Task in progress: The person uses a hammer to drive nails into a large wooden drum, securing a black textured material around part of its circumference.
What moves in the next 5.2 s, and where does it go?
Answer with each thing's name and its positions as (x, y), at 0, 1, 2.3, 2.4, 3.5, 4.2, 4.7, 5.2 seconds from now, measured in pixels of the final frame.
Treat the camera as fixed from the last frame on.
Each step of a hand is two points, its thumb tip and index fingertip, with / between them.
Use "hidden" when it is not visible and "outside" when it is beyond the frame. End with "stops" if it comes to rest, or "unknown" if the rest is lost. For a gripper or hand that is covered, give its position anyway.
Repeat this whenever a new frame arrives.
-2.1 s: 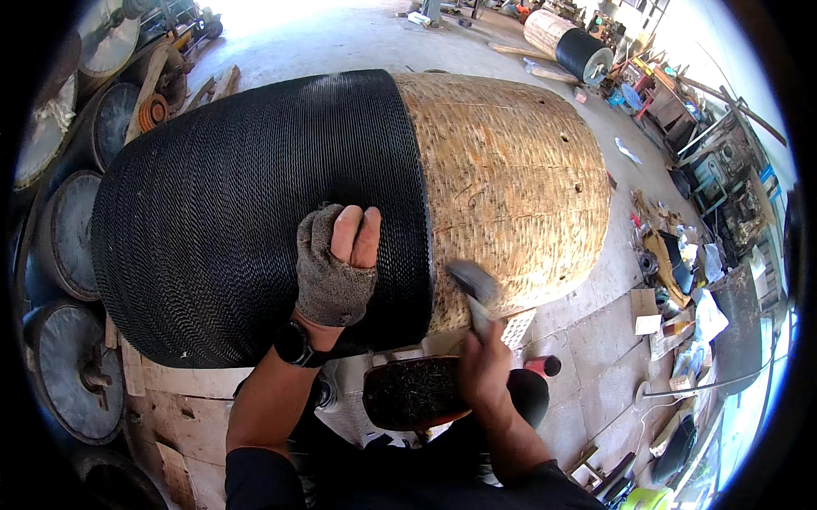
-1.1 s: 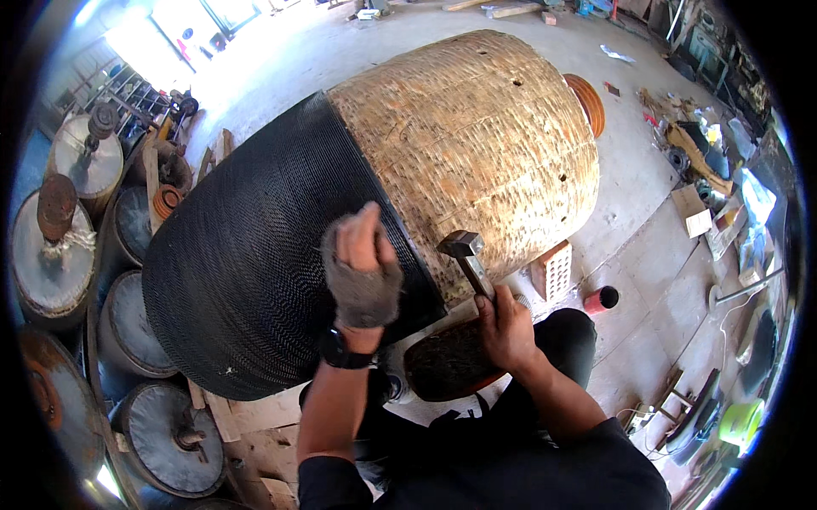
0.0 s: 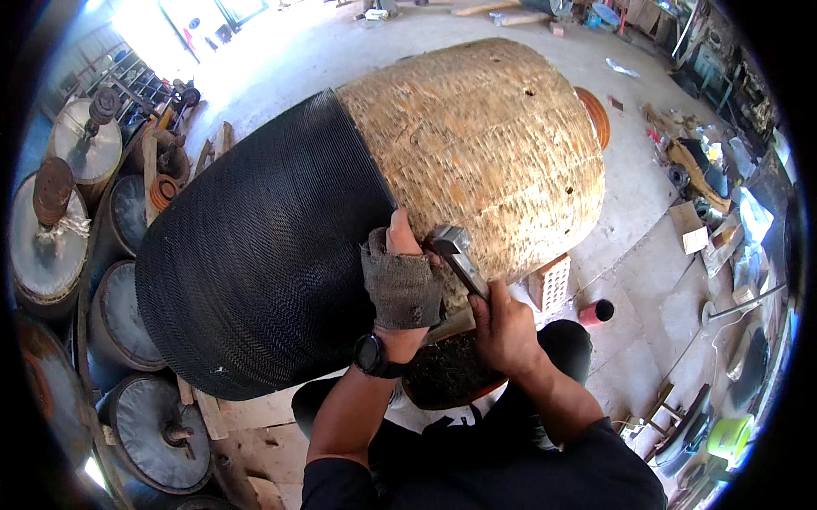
hammer with wooden handle: (463, 264) (476, 271) (471, 264) (470, 262) (474, 272) (517, 308) (538, 315) (524, 317)
left hand: (429, 252)/(408, 210) (481, 367)/(479, 358) (358, 252)/(354, 231) (358, 253)/(353, 231) (351, 245)/(349, 222) unknown
right hand: (473, 304)/(488, 294) (478, 304)/(488, 301) (485, 299)/(491, 292) (485, 299)/(492, 294) (480, 308)/(489, 299) (513, 345)/(511, 348) (525, 356)/(517, 354) (512, 359)/(505, 352)

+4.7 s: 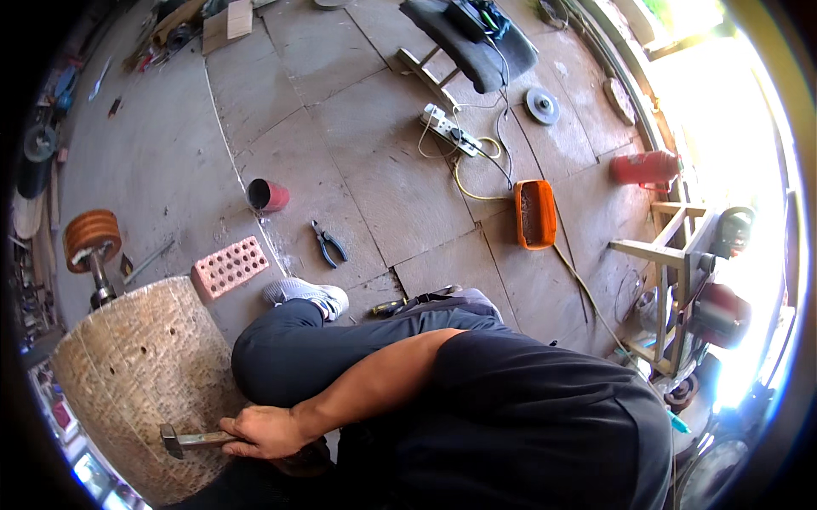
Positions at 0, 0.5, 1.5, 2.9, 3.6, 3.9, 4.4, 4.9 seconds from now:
hammer with wooden handle: (195, 441) (203, 444) (200, 423) (213, 440) (229, 375) (216, 395) (211, 431) (210, 431)
large wooden drum half covered in black material: (160, 421) (160, 421) (160, 421) (160, 421) (193, 486) (199, 469) (209, 447) (217, 427)
right hand: (230, 450)/(238, 435) (238, 452)/(242, 436) (234, 430)/(245, 438) (242, 441)/(257, 434) (260, 395)/(260, 385) (242, 407)/(227, 399) (237, 443)/(231, 429) (234, 439)/(229, 426)

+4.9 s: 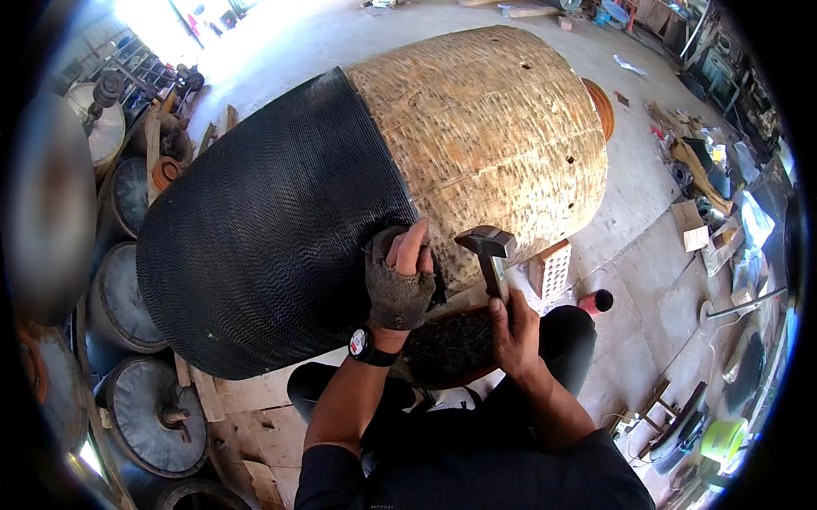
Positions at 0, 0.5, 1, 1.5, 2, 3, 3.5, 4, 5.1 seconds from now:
hammer with wooden handle: (492, 264) (483, 263) (480, 262) (488, 266) (504, 273) (553, 308) (496, 261) (565, 312) (551, 288)
left hand: (428, 248)/(426, 222) (437, 253)/(423, 209) (441, 259)/(419, 213) (473, 357)/(469, 346) (442, 327)/(441, 309) (374, 222)/(373, 200) (370, 216)/(368, 196) (363, 215)/(367, 197) (360, 219)/(363, 196)

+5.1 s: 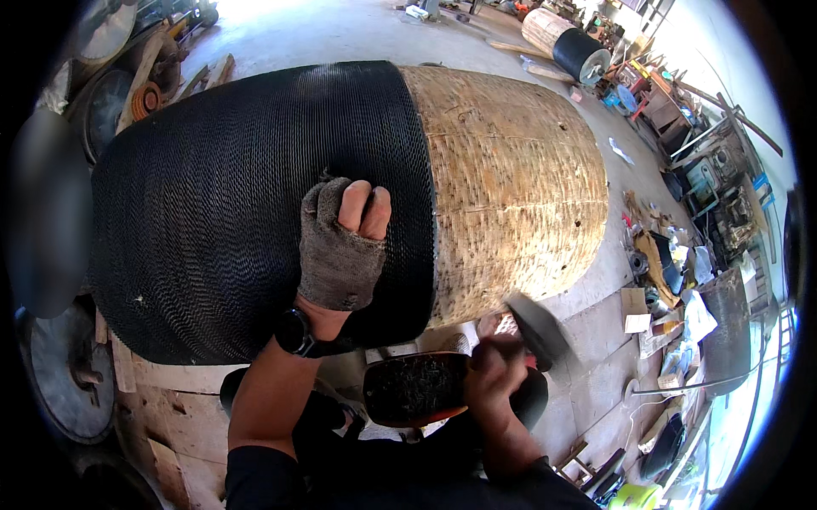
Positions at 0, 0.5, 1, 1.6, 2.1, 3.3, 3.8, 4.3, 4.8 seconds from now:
hammer with wooden handle: (530, 338) (489, 303) (470, 318) (458, 330) (461, 326) (516, 376) (464, 325) (511, 367) (472, 322)
large wooden drum half covered in black material: (355, 208) (360, 211) (363, 227) (356, 227) (356, 227) (356, 227) (356, 227) (356, 227) (358, 236)
left hand: (366, 215)/(385, 190) (370, 214)/(383, 189) (387, 225)/(405, 203) (429, 318)/(443, 280) (438, 314)/(432, 265) (385, 314)/(391, 300) (372, 272)/(386, 255) (372, 272)/(387, 260) (366, 274)/(380, 257)
right hand: (477, 342)/(476, 336) (479, 341)/(478, 336) (467, 354)/(480, 349) (460, 364)/(468, 359) (462, 362)/(470, 354) (486, 384)/(482, 374) (470, 358)/(475, 357) (477, 386)/(478, 378) (467, 366)/(472, 360)

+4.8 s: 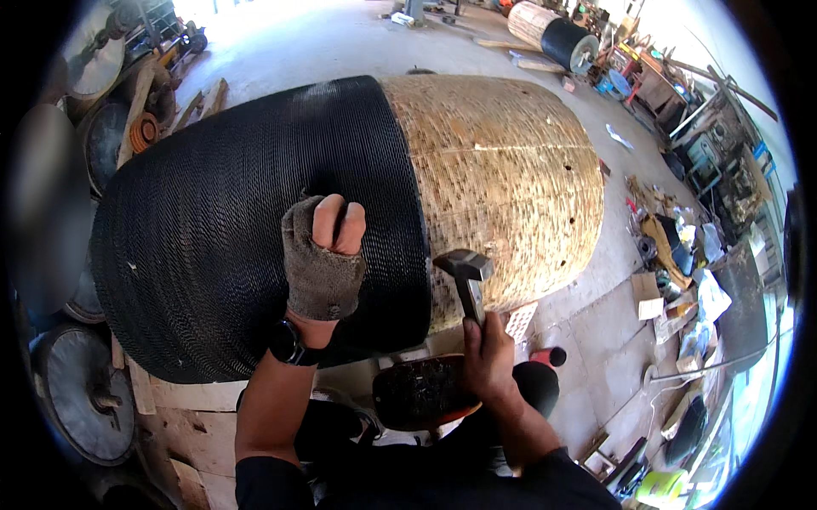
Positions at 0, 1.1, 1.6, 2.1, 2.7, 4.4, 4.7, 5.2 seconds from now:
hammer with wooden handle: (468, 286) (460, 318) (470, 323) (534, 352) (500, 334) (478, 331) (474, 341) (467, 343)
large wooden drum half covered in black material: (352, 221) (357, 232) (357, 232) (357, 232) (357, 232) (361, 243) stops
left hand: (345, 230)/(355, 206) (425, 302)/(428, 260) (435, 326)/(424, 283) (444, 407)/(442, 395) (451, 403)/(446, 393) (353, 271)/(366, 243) (433, 333)/(445, 310) (436, 327)/(437, 286)
right hand: (467, 334)/(473, 328) (463, 356)/(472, 351) (474, 360)/(482, 350) (484, 359)/(484, 359) (492, 367)/(491, 364) (473, 365)/(486, 366) (473, 373)/(484, 374) (469, 374)/(479, 368)

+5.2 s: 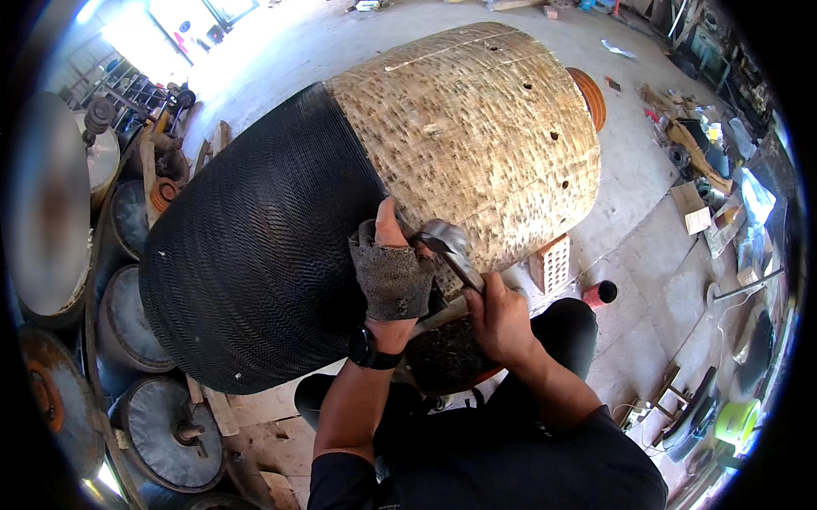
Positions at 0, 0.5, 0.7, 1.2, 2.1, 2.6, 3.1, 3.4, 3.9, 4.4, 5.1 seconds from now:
hammer with wooden handle: (457, 259) (508, 273) (465, 253) (581, 316) (488, 253) (513, 265) (499, 263) (477, 267) (479, 280) (483, 282) (472, 281)
large wooden drum half covered in black material: (370, 208) (370, 208) (370, 208) (370, 208) (370, 208) (370, 208) (369, 219) (368, 226) (380, 229) stops
left hand: (415, 246)/(391, 198) (443, 300)/(424, 266) (477, 355)/(472, 345) (482, 352)/(478, 345) (341, 238)/(337, 217) (338, 237)/(331, 213) (325, 232)/(320, 206) (335, 237)/(332, 215) (421, 283)/(416, 250) (427, 285)/(412, 244) (435, 285)/(410, 249)
right hand: (468, 293)/(480, 285) (481, 294)/(488, 287) (479, 294)/(483, 281) (497, 311)/(498, 301) (489, 294)/(494, 291) (486, 292)/(493, 290) (488, 304)/(494, 292) (485, 303)/(500, 298) (489, 315)/(501, 313) (492, 317)/(499, 308) (489, 322)/(498, 309)

